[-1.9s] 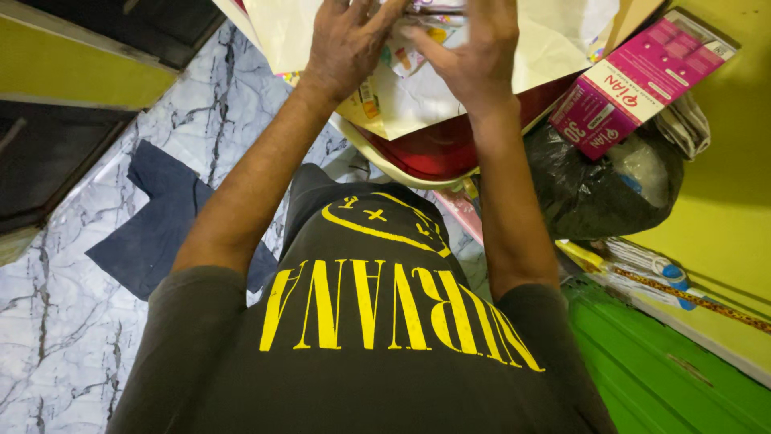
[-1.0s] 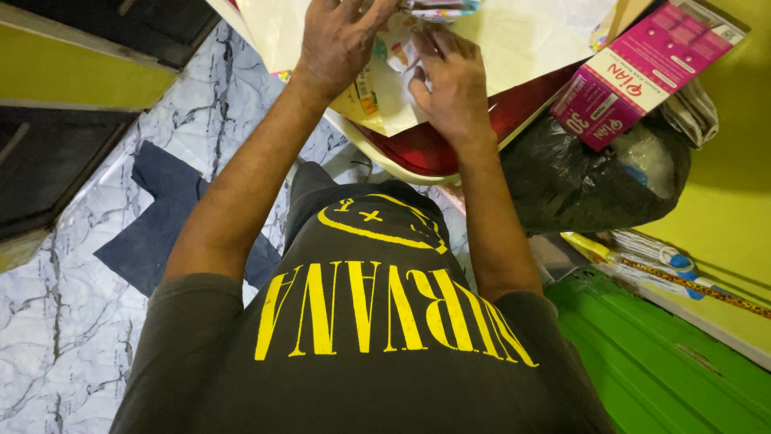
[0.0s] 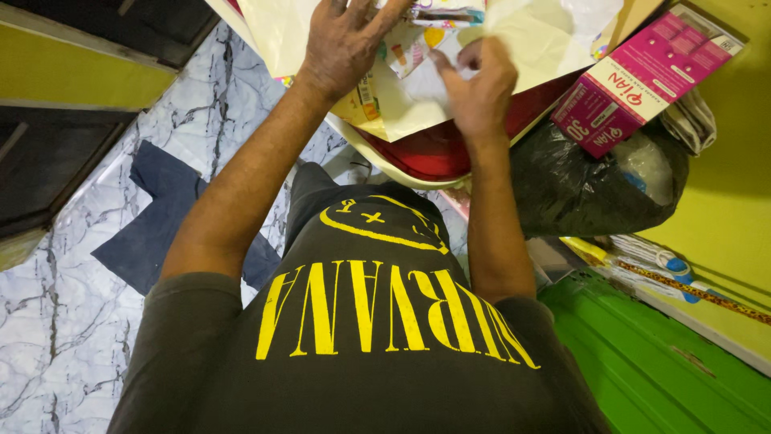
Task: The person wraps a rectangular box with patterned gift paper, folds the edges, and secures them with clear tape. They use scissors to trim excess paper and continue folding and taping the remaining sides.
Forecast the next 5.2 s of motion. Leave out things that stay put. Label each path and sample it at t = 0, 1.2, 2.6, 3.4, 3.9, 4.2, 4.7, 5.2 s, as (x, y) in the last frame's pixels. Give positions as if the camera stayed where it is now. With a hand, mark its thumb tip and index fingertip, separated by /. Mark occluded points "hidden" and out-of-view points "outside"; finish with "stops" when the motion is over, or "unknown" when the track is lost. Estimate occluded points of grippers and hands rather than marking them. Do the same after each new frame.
left hand: (374, 26)/outside (375, 28)/outside (374, 28)/outside (390, 40)/outside (373, 24)/outside stops
right hand: (426, 54)/(452, 45) (375, 88)/(390, 48) (420, 23)/outside (365, 91)/(385, 47) (365, 93)/(375, 43) (393, 66)/(416, 47) (424, 25)/outside (442, 31)/outside

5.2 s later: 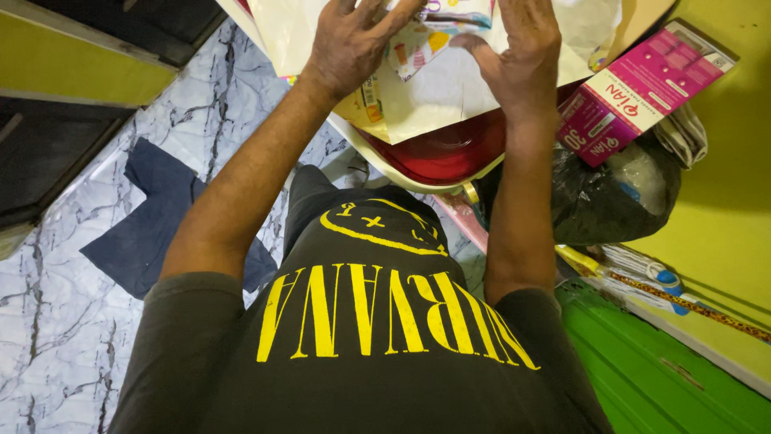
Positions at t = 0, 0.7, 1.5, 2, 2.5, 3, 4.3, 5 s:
box wrapped in colorful Congrats paper: (446, 14) (455, 8) (457, 8) (456, 4) (454, 4) (453, 4) outside outside
left hand: (384, 25)/outside (389, 28)/outside (397, 34)/(421, 1) (394, 32)/outside (397, 27)/outside (397, 24)/outside (403, 87)/(374, 15) (395, 31)/(407, 21)
right hand: (455, 38)/outside (421, 82)/(410, 59) (407, 57)/(416, 44) (410, 23)/(422, 29) (424, 48)/(458, 45) (415, 28)/outside (499, 42)/(472, 17) (473, 101)/(502, 43)

